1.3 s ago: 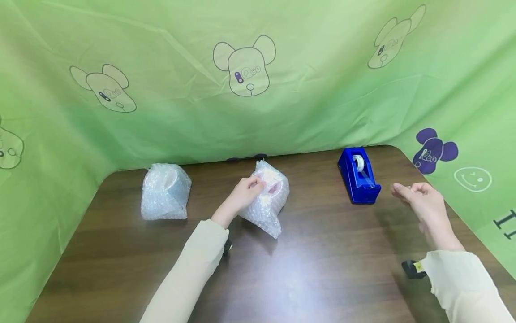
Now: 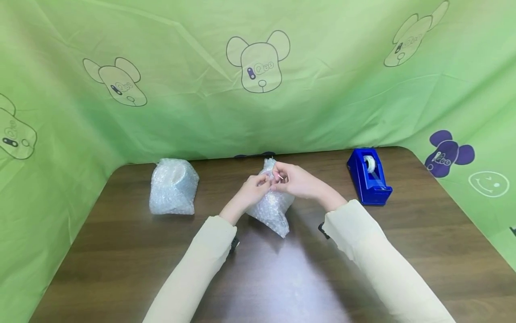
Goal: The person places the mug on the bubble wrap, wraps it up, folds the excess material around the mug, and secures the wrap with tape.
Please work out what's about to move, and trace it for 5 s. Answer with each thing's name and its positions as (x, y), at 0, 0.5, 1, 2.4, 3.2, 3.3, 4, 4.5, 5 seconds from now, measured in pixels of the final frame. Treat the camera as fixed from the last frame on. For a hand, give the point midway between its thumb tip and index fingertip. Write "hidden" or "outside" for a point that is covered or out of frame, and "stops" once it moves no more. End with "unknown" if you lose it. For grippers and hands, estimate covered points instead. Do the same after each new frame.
right hand: (281, 185) (276, 189) (274, 190) (289, 176) (286, 180) (285, 180) (287, 172) (287, 170) (288, 168)

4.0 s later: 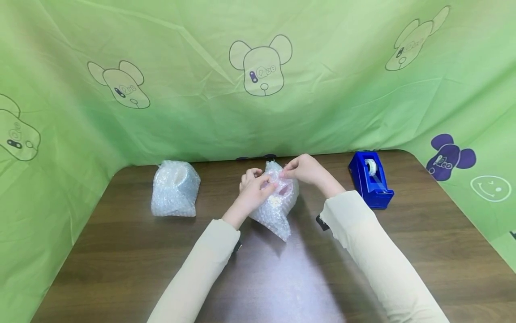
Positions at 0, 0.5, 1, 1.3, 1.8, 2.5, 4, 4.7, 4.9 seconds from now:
right hand: (288, 175) (288, 173) (290, 170) (291, 170) (290, 171) (296, 172) (283, 194) stops

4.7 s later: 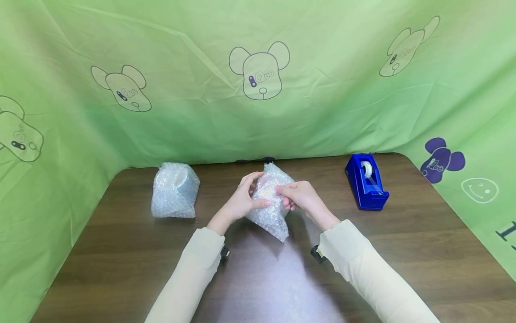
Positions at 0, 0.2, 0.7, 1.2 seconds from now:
right hand: (282, 195) (283, 193) (300, 192) (283, 191)

